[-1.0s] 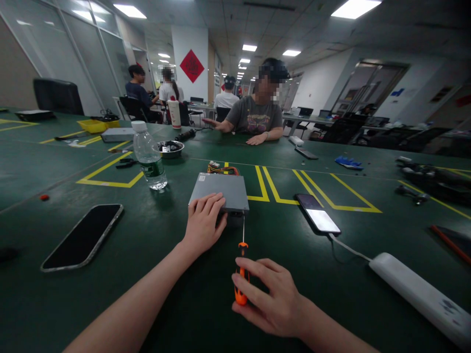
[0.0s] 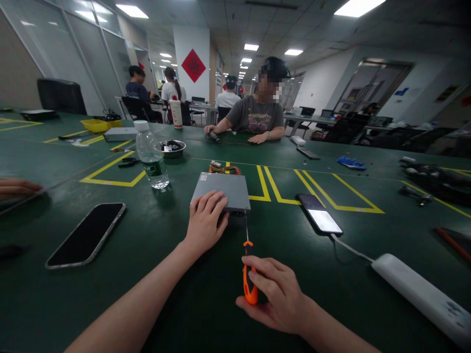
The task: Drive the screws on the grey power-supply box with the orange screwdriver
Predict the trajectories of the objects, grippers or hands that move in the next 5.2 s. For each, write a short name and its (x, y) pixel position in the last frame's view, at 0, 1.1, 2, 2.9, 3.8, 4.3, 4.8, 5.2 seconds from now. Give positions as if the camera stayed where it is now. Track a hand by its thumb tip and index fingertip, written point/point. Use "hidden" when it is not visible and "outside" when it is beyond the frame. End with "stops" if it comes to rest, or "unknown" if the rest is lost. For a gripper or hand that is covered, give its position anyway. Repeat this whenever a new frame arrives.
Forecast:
orange and black screwdriver: (249, 265) (237, 263) stops
right hand: (244, 301)/(249, 279) (238, 301)/(235, 280) (238, 302)/(235, 281) (231, 311)/(224, 281) (229, 317)/(229, 280) (231, 309)/(230, 282) (233, 306)/(227, 283) (230, 310)/(228, 284)

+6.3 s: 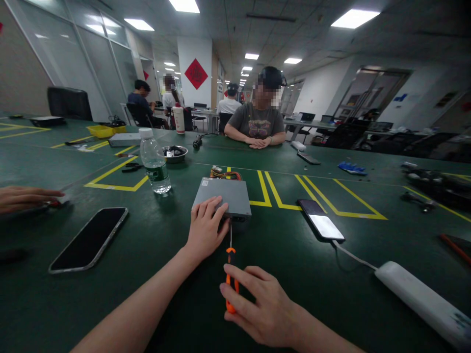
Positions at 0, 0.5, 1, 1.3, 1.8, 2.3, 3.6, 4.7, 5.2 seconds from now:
right hand: (231, 311)/(225, 290) (229, 315)/(230, 292) (229, 319)/(228, 286) (229, 315)/(231, 289) (229, 323)/(230, 286) (231, 313)/(225, 283) (227, 317)/(222, 283) stops

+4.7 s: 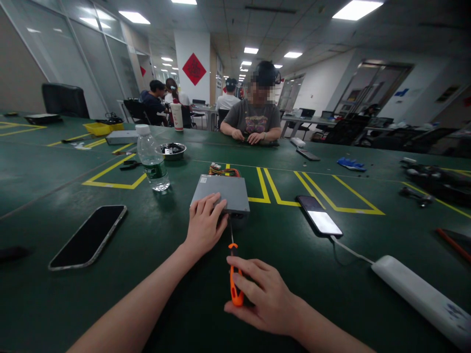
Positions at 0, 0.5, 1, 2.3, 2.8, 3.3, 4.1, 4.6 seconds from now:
right hand: (230, 310)/(231, 282) (228, 311)/(229, 281) (229, 312)/(232, 280) (231, 305)/(229, 278) (229, 309)/(231, 279) (227, 318)/(231, 274) (235, 307)/(232, 281) (237, 308)/(240, 277)

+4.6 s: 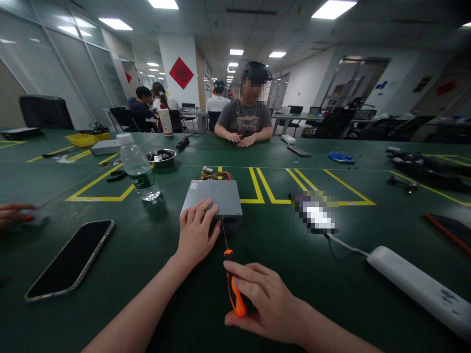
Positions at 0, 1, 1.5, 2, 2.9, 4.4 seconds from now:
orange and black screwdriver: (232, 274) (251, 275) (248, 272) (246, 273) (246, 273) (250, 271)
left hand: (216, 222)/(218, 208) (217, 222)/(218, 208) (217, 222)/(218, 208) (213, 221)/(218, 208) (205, 229)/(209, 239) (224, 242)/(233, 228)
right hand: (231, 325)/(233, 288) (254, 313)/(251, 290) (249, 317)/(245, 281) (248, 311)/(241, 290) (245, 315)/(245, 290) (245, 305)/(251, 285)

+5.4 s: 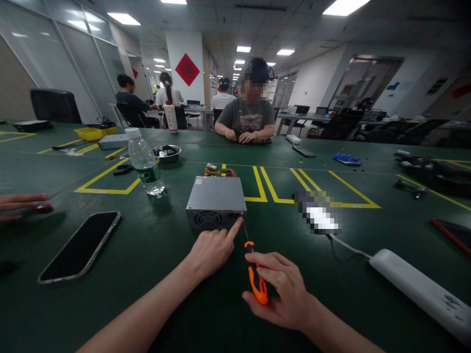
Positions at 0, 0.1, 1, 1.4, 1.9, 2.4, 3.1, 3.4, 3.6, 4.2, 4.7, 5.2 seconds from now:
orange and black screwdriver: (253, 264) (253, 268) (238, 264) (229, 267) (227, 268) (230, 268) (230, 268) (230, 268) (231, 268) (255, 268) stops
left hand: (228, 239)/(240, 218) (228, 240)/(240, 218) (209, 225)/(210, 232) (217, 222)/(226, 203) (214, 225)/(224, 205) (219, 219)/(224, 206) stops
right hand: (249, 294)/(253, 276) (250, 299)/(253, 278) (236, 299)/(238, 275) (229, 312)/(224, 285) (228, 307)/(225, 293) (229, 308)/(232, 288) (233, 300)/(226, 278) (230, 303)/(226, 279) (233, 299)/(224, 279) (262, 302)/(250, 280) (263, 296)/(249, 277) (264, 293)/(249, 276)

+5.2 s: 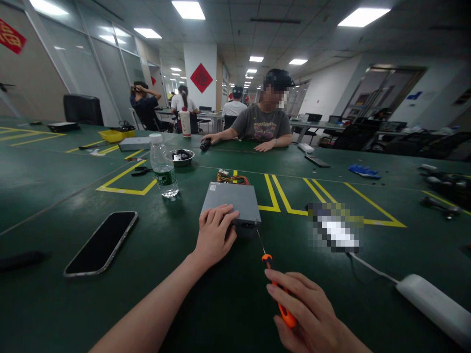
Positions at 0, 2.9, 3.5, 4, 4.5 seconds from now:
orange and black screwdriver: (274, 280) (251, 306) (252, 308) stops
left hand: (232, 227)/(238, 215) (223, 239)/(230, 220) stops
right hand: (285, 312)/(269, 291) (244, 349)/(256, 315) outside/(248, 316) outside/(245, 316) (245, 349)/(238, 323)

